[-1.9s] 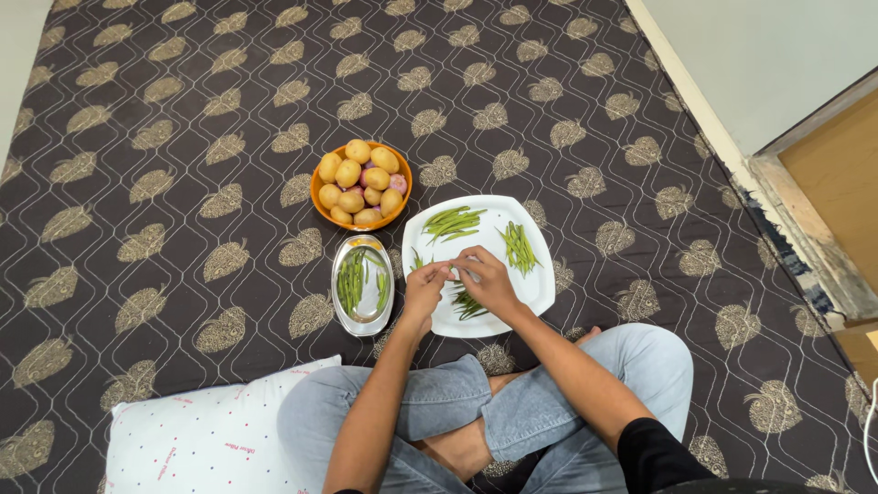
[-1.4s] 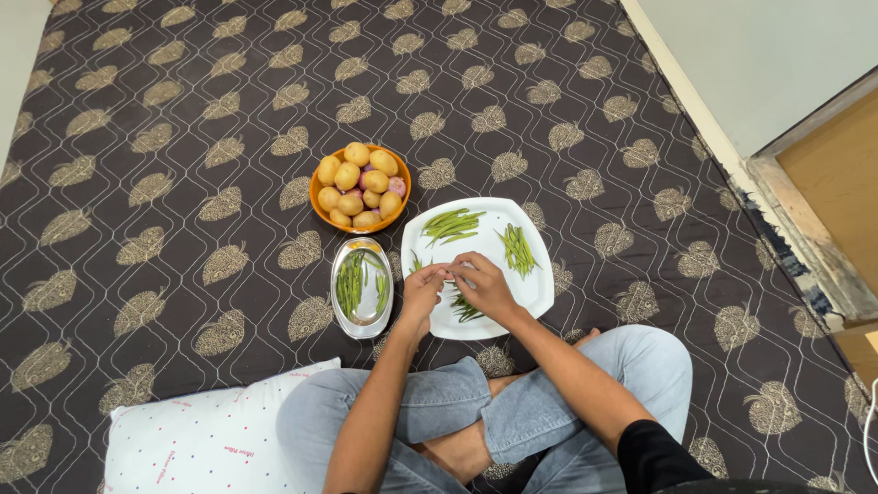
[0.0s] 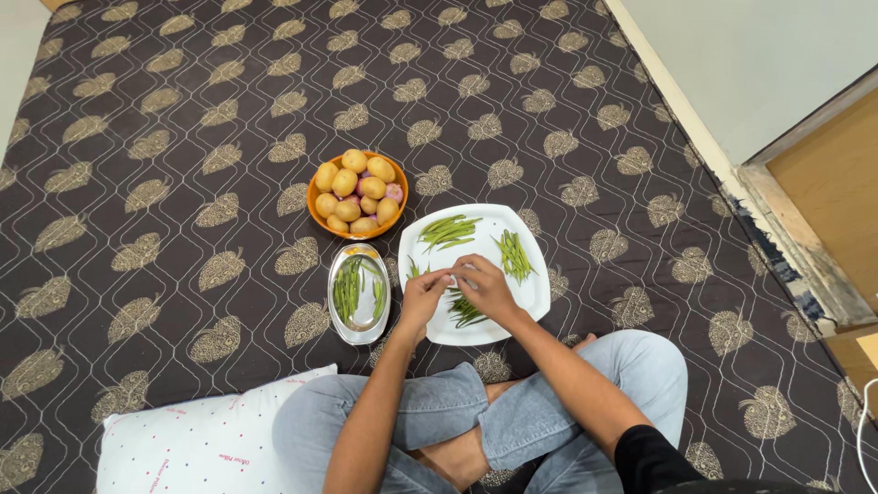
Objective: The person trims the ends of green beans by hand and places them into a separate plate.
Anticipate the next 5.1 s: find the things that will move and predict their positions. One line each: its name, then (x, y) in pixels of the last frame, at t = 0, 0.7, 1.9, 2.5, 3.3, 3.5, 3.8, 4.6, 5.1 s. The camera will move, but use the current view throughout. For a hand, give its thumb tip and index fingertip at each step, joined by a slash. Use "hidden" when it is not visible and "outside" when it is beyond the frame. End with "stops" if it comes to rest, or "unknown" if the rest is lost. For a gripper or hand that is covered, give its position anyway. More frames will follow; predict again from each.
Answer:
crumpled grey and red wrapper: (464, 281) (496, 258) (478, 275) (486, 275) (484, 267) (484, 266) (483, 264) (451, 291) (454, 284)
green bean: (449, 273) (448, 278) (428, 279) hidden hidden hidden hidden hidden hidden
left hand: (448, 282)/(451, 272) (447, 281)/(448, 273) (440, 279)/(433, 261) (369, 288)/(370, 290) (367, 289)/(366, 289) (369, 291)/(368, 289) (371, 287)/(364, 283) (435, 275)/(440, 276) (442, 275)/(447, 282)
right hand: (458, 280)/(451, 272) (488, 255)/(481, 245) (473, 267)/(466, 257) (484, 262)/(476, 255) (482, 257)/(480, 248) (484, 255)/(480, 247) (480, 253)/(479, 247) (453, 293)/(445, 284) (456, 286)/(448, 275)

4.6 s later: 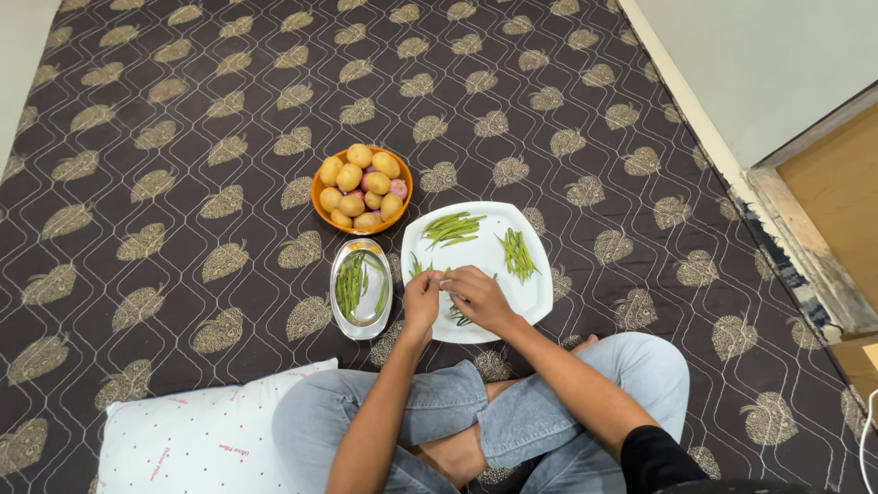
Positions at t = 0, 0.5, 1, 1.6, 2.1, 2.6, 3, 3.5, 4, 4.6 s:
crumpled grey and red wrapper: (454, 292) (457, 285) (459, 282) (461, 284) (463, 285) (463, 284) (465, 285) (470, 278) stops
right hand: (456, 294)/(447, 285) (459, 287)/(451, 276) (461, 283)/(460, 273) (458, 286)/(453, 274) (458, 284)/(451, 274) (457, 281)/(453, 273) (456, 283)/(455, 276) (465, 274)/(461, 266) stops

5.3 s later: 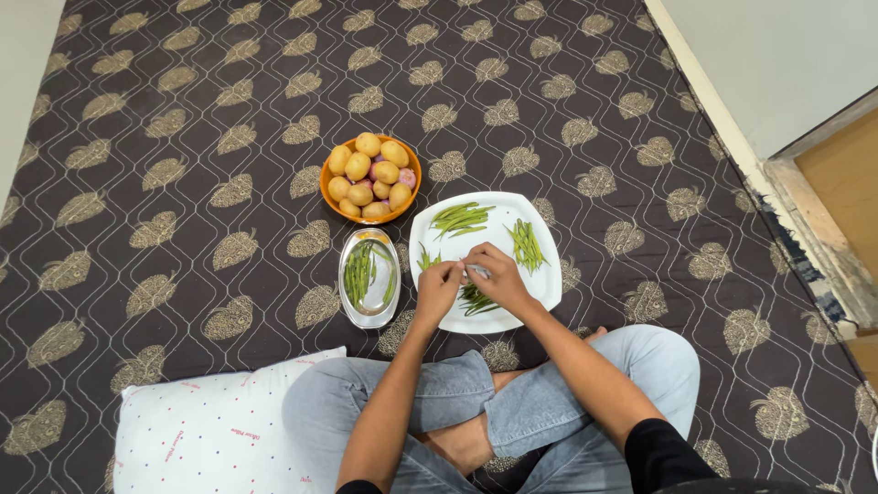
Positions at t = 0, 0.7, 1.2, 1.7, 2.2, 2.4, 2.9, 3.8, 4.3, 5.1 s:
left hand: (460, 265)/(466, 268) (448, 260)/(449, 258) (458, 265)/(463, 260) (462, 264)/(465, 261) (459, 265)/(463, 262) (458, 264)/(464, 261) (460, 267)/(465, 264) (462, 265)/(462, 260) (451, 259)/(455, 260) (450, 258)/(450, 258)

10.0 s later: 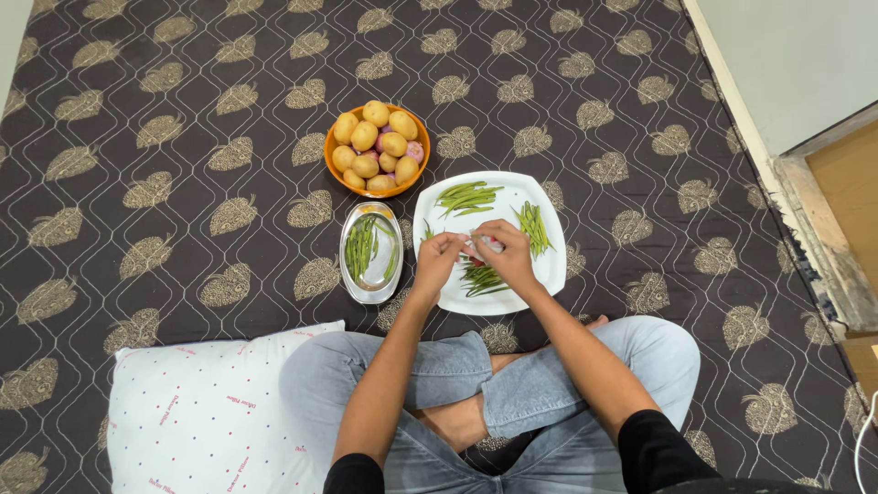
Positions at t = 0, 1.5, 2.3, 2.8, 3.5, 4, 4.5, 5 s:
crumpled grey and red wrapper: (480, 247) (476, 253) (477, 250) (481, 249) (482, 248) (477, 254) (480, 253) (544, 222)
right hand: (478, 243)/(476, 232) (471, 248)/(469, 240) (473, 246)/(469, 238) (477, 242)/(472, 233) (476, 242)/(474, 234) (475, 247)/(472, 240) (477, 246)/(474, 239) (542, 208)/(541, 205)

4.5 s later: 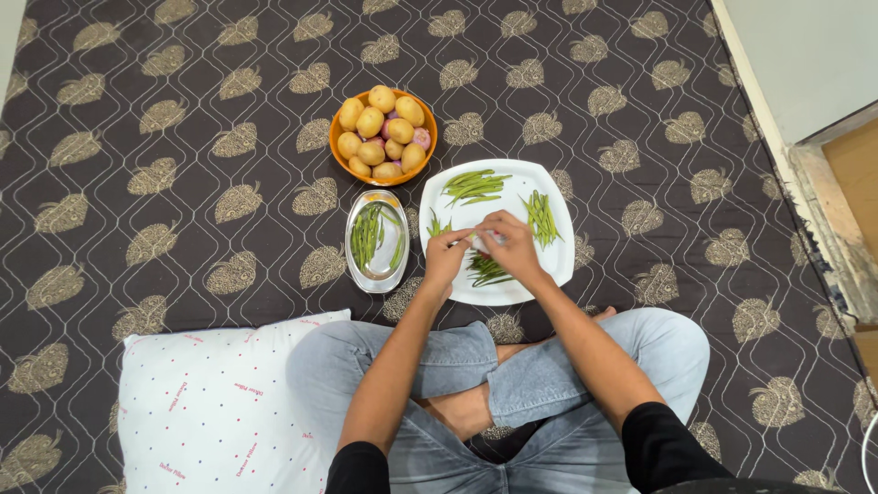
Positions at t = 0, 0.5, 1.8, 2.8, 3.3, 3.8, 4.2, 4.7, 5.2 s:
crumpled grey and red wrapper: (484, 242) (550, 210) (573, 182) (482, 243) (491, 237) (491, 238) (496, 233) (498, 235) (493, 239)
green bean: (468, 236) (472, 236) (456, 199) hidden hidden hidden hidden hidden hidden
green bean: hidden hidden hidden hidden hidden hidden (368, 235) (371, 239) (430, 238)
left hand: (468, 240)/(472, 231) (465, 239)/(465, 232) (449, 203)/(448, 198) (472, 245)/(468, 232) (362, 237)/(370, 233) (358, 248)/(358, 241) (360, 244)/(360, 240) (363, 243)/(364, 242) (428, 245)/(431, 239)
right hand: (481, 234)/(478, 228) (548, 196)/(547, 192) (568, 183)/(572, 167) (492, 228)/(472, 222) (487, 233)/(479, 220) (491, 229)/(481, 220) (493, 226)/(490, 214) (492, 231)/(488, 217) (485, 244)/(480, 230)

